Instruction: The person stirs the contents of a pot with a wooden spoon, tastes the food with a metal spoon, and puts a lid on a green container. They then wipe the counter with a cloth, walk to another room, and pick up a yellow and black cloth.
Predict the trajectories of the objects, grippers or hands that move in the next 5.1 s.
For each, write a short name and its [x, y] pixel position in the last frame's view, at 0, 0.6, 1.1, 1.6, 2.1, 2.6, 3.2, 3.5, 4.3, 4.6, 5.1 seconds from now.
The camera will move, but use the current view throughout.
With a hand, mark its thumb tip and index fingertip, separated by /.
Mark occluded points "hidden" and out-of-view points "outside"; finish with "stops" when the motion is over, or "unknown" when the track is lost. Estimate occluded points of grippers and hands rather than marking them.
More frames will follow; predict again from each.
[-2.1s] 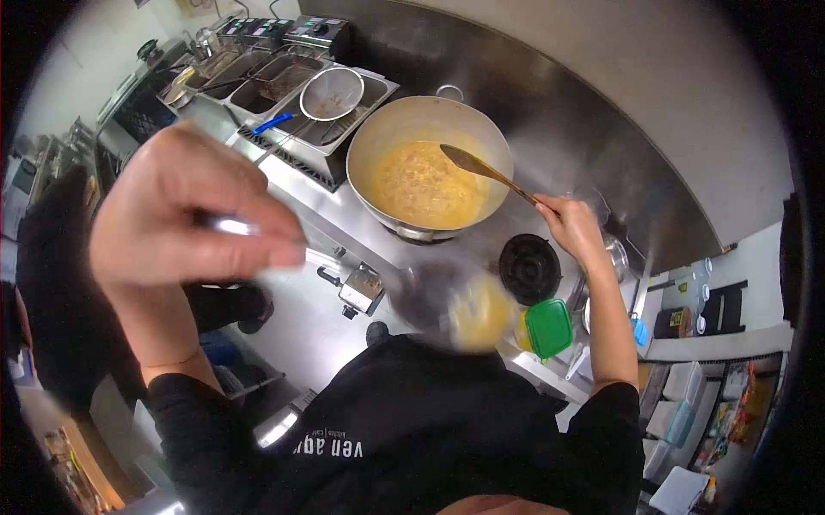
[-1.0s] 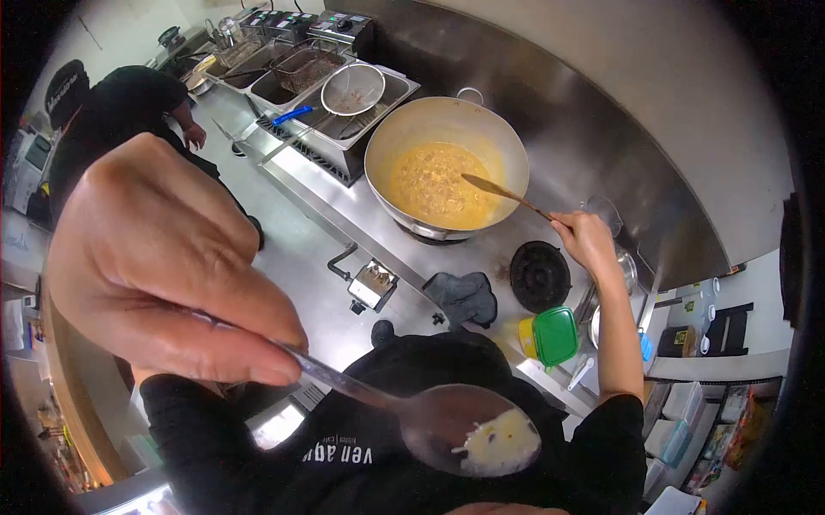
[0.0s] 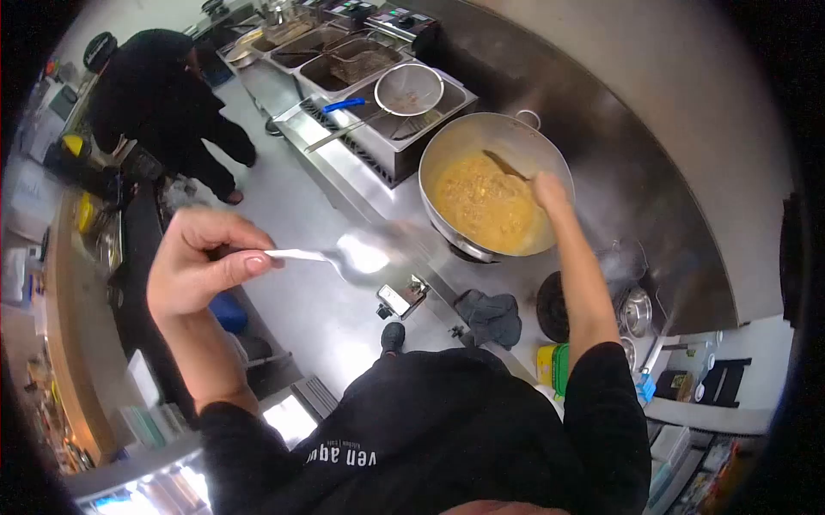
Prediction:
wooden spoon: [511, 170] [504, 231] [509, 226] stops
metal tasting spoon: [329, 257] [290, 204] [356, 183] [583, 239] [629, 317] stops
small white measuring spoon: hidden hidden hidden hidden hidden [590, 400] [590, 400] [589, 396] [598, 368] [603, 364] hidden
left hand: [263, 261]/[267, 252] [254, 221]/[262, 231] [321, 191]/[319, 201] [569, 278]/[569, 271] [596, 375]/[602, 346] [582, 369]/[588, 342] [585, 388]/[600, 349] [602, 368]/[607, 345] [602, 352]/[597, 347] [606, 349]/[599, 348] [609, 346]/[598, 347]
right hand: [533, 179]/[538, 181] [534, 238]/[534, 240] [539, 243]/[539, 243] [590, 270]/[567, 260] [630, 322]/[627, 316] [597, 401]/[597, 409] [591, 402]/[595, 407] [583, 401]/[587, 404] [596, 363]/[588, 359] [597, 362]/[592, 364] [599, 374]/[597, 377]

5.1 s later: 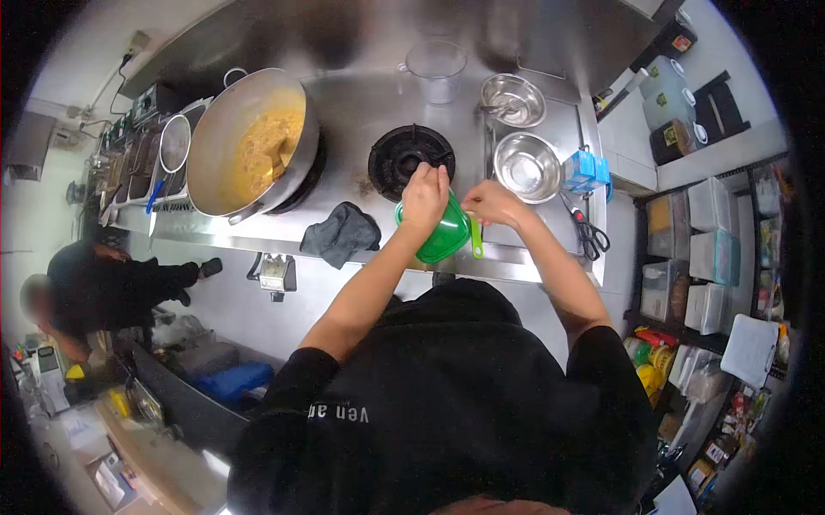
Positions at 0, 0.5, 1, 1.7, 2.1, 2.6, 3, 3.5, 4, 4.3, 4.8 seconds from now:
yellow tub with green lid: [437, 229] [438, 228] [442, 224] [400, 224] [215, 286] [206, 300] [198, 306] [190, 314] [158, 289] [145, 285] [145, 285]
dark gray pot holder cloth: [340, 234] [340, 234] [340, 234] [340, 234] [340, 234] [340, 234] [340, 234] [340, 234] [340, 234] [288, 233] [313, 247]
left hand: [445, 167]/[438, 178] [455, 170]/[445, 175] [436, 158]/[430, 164] [371, 236]/[369, 213] [201, 320]/[212, 289] [188, 324]/[196, 301] [182, 326]/[189, 304] [176, 325]/[184, 308] [153, 294]/[169, 296] [302, 230]/[275, 223] [307, 248]/[297, 238]
right hand: [464, 205]/[472, 209] [466, 215]/[466, 217] [461, 212]/[460, 196] [400, 205]/[406, 179] [360, 241]/[344, 216] [421, 224]/[416, 208] [449, 220]/[447, 205] [465, 230]/[462, 214] [511, 211]/[510, 202] [503, 211]/[506, 169] [327, 229]/[316, 213]

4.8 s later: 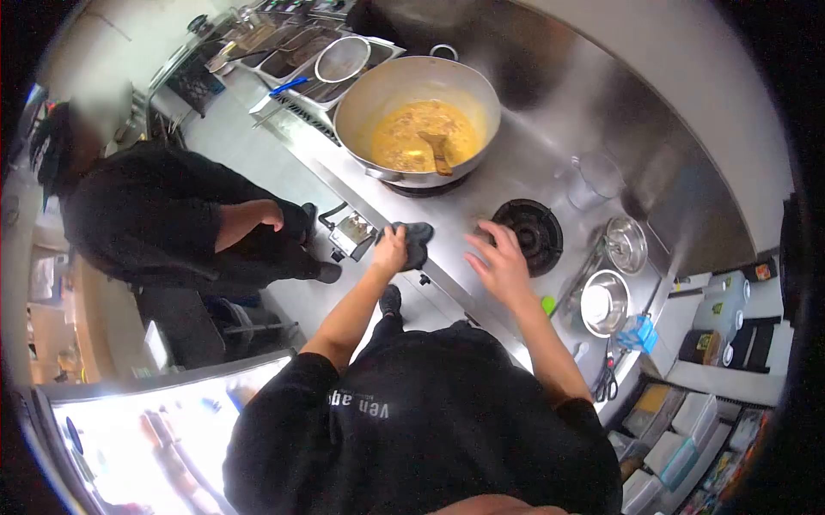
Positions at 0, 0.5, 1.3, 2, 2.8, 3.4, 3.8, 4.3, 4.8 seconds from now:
wooden spoon: [440, 153] [425, 133] [396, 165] [353, 186] [403, 142] [447, 97] [401, 112] [417, 159] [400, 146]
dark gray pot holder cloth: [411, 243] [303, 216] [195, 248] [156, 169] [310, 154] [320, 147] [325, 143] [319, 143] [321, 153]
left hand: [405, 240]/[402, 226] [333, 214]/[333, 205] [241, 225]/[252, 223] [188, 137]/[162, 120] [362, 177]/[362, 150] [366, 182]/[374, 157] [370, 175]/[376, 161] [372, 177]/[380, 158] [372, 182]/[373, 158]
right hand: [470, 253]/[472, 234] [442, 132]/[445, 128] [416, 164]/[418, 147] [383, 218]/[375, 202] [439, 141]/[445, 146] [467, 102]/[478, 106] [430, 111]/[436, 111] [442, 156]/[447, 159] [432, 134]/[436, 138]

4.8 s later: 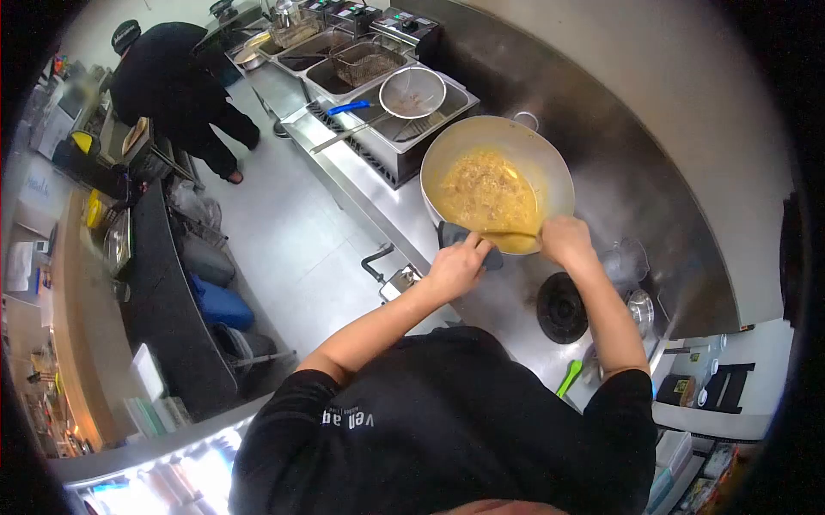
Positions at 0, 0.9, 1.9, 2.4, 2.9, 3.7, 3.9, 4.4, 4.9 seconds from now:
wooden spoon: [513, 236] [543, 190] [502, 222] [526, 212] [525, 177] [510, 239] [483, 199] [522, 215] [522, 247]
dark gray pot holder cloth: [467, 245] [464, 241] [464, 246] [472, 246] [469, 245] [453, 237] [455, 238] [450, 236] [463, 246]
right hand: [549, 234]/[548, 235] [558, 199]/[565, 204] [535, 229]/[535, 229] [552, 216]/[552, 219] [543, 186]/[549, 188] [515, 242]/[524, 239] [506, 211]/[509, 213] [542, 222]/[546, 223] [548, 239]/[550, 237]

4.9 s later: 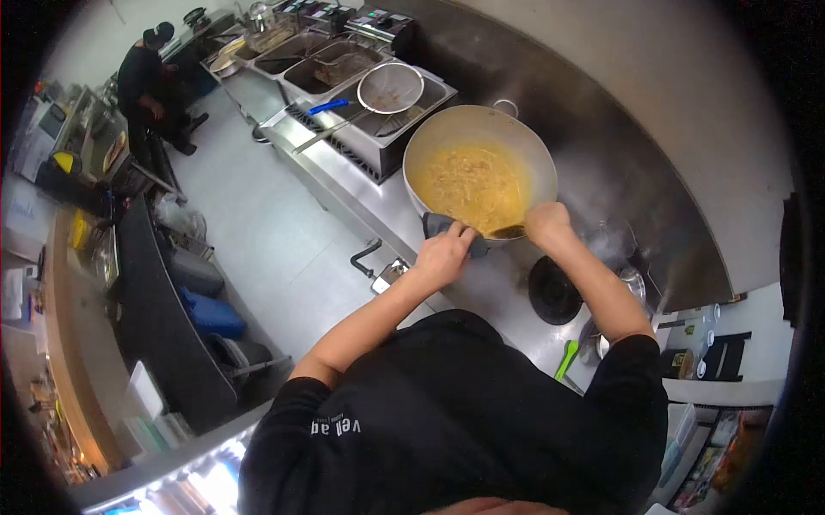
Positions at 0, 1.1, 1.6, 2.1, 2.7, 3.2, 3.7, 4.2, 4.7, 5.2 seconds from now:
wooden spoon: [509, 232] [493, 177] [492, 198] [492, 198] [492, 198] [492, 198] [492, 198] [492, 198] [492, 202] [498, 174]
dark gray pot holder cloth: [451, 233] [220, 159] [169, 172] [137, 182] [268, 260] [337, 258] [303, 277] [351, 294] [412, 260] [447, 226]
left hand: [465, 253]/[473, 228] [216, 156]/[168, 137] unknown
right hand: [535, 221]/[536, 219] [518, 203]/[514, 194] unknown

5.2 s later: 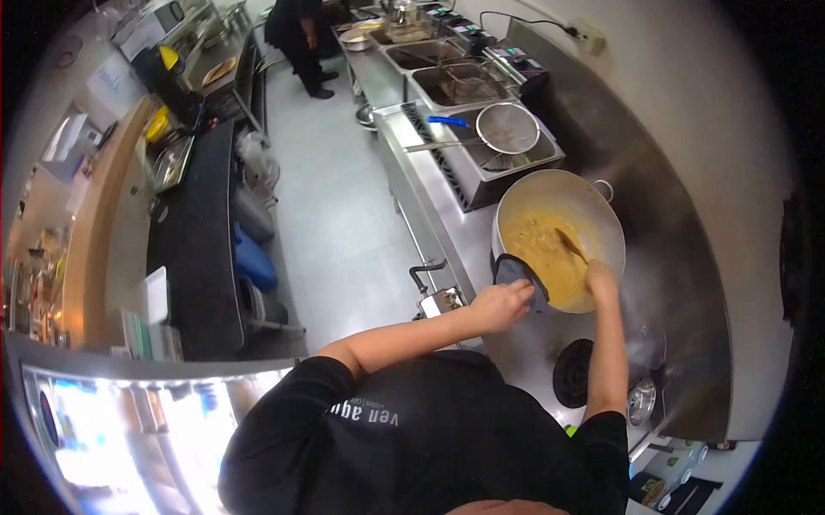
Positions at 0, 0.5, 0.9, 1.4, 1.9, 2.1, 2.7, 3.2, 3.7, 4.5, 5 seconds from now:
wooden spoon: [572, 247] [537, 248] [552, 292] [561, 308] [603, 275] [581, 237] [562, 309] [560, 243] [573, 279] [578, 238] [555, 301]
right hand: [590, 271]/[589, 274] [565, 263]/[563, 264] [570, 300]/[570, 300] [584, 310]/[584, 313] [617, 278]/[619, 282] [600, 250]/[603, 255] [587, 305]/[589, 304] [582, 263]/[583, 264] [595, 292]/[596, 294] [597, 251]/[604, 256] [585, 299]/[589, 300]

